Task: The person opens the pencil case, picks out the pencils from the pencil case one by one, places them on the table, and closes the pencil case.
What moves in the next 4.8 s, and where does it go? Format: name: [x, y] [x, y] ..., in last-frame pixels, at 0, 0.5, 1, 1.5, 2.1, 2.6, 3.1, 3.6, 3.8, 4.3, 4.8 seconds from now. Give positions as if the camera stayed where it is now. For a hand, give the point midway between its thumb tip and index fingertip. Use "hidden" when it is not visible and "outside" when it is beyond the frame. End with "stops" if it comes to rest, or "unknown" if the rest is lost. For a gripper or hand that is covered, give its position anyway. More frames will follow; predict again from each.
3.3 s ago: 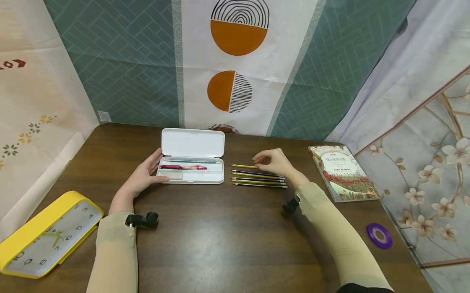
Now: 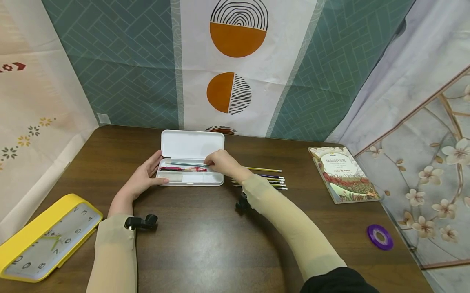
teal pencil: [195, 165] [194, 165] [192, 161] [200, 147] [229, 155] [245, 170] [253, 184] [256, 187] [257, 188] stops
right hand: [204, 165] [204, 165] [205, 160] [219, 148] [246, 156] [260, 171] [266, 183] [268, 187] [269, 188] [271, 189] [271, 192]

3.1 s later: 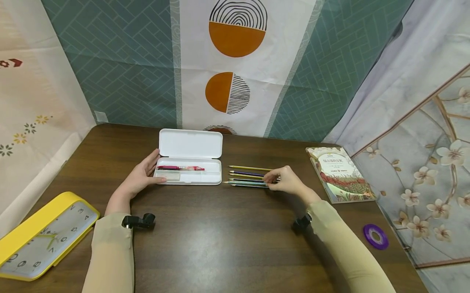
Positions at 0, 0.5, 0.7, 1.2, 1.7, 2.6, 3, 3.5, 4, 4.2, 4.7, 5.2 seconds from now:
right hand: [263, 183] [265, 187] [267, 187] [268, 189] [269, 191] [268, 191] [268, 191] [265, 179] [247, 140] [237, 132] [222, 132] [218, 134]

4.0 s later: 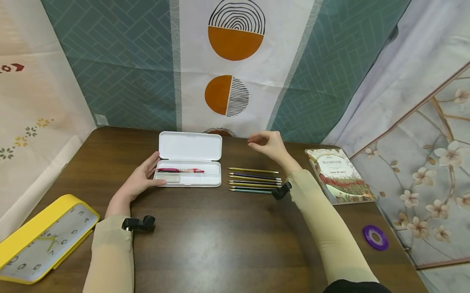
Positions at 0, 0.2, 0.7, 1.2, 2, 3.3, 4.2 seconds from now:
white hinged pencil case: [189, 161] [189, 161] [189, 161] [189, 161] [188, 162] [187, 172] [188, 173]
right hand: [246, 142] [236, 134] [222, 134] [217, 136] [217, 140] [213, 165] [212, 171]

